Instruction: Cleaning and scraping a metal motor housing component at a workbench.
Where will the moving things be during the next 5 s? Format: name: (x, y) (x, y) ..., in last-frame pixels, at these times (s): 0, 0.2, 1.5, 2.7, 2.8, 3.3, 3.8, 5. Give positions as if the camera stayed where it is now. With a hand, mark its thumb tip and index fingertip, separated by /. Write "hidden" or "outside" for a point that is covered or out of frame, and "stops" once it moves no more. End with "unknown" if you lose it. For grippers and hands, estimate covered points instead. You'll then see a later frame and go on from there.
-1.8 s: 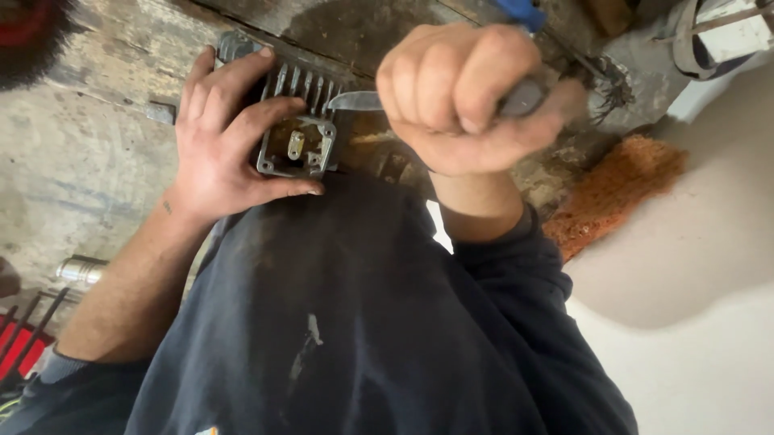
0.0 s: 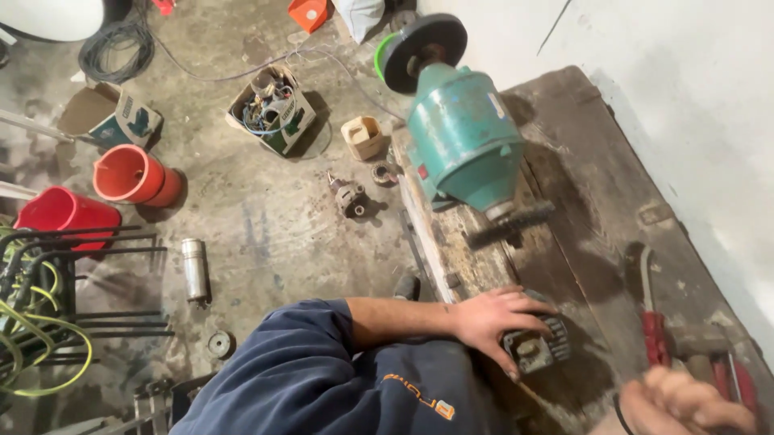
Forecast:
knife with dark handle: hidden (625, 384) (651, 375) (607, 370) (617, 369) (606, 371) (613, 374) (611, 378)
left hand: (510, 377)/(546, 334) (513, 372)/(546, 327) (521, 348)/(564, 292) (523, 353)/(558, 294) stops
right hand: (659, 387)/(690, 397) (698, 415)/(698, 429) (662, 393)/(664, 378) (585, 368)/(611, 370) (599, 367)/(616, 368) (602, 372)/(598, 365) (608, 372)/(599, 367) (605, 364)/(607, 368)

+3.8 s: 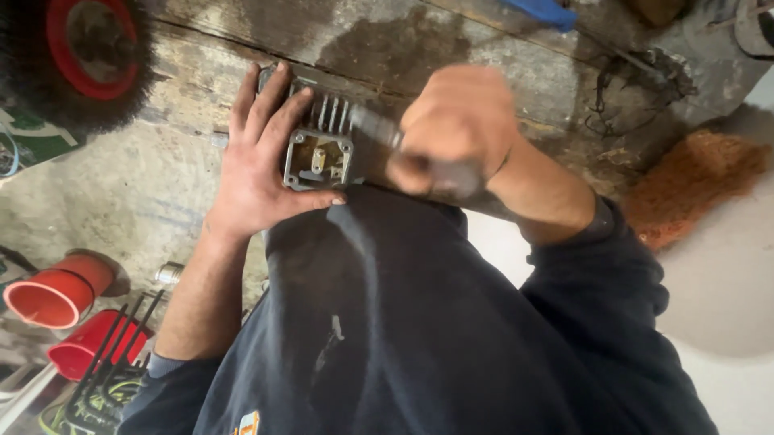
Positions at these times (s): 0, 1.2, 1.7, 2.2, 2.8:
knife with dark handle: (414, 150) (397, 170) (406, 175) (417, 156) (364, 202)
right hand: (386, 168)/(405, 147) (362, 171)/(390, 157) (370, 178)/(403, 159) (375, 165)/(410, 161) (320, 210)/(363, 186)

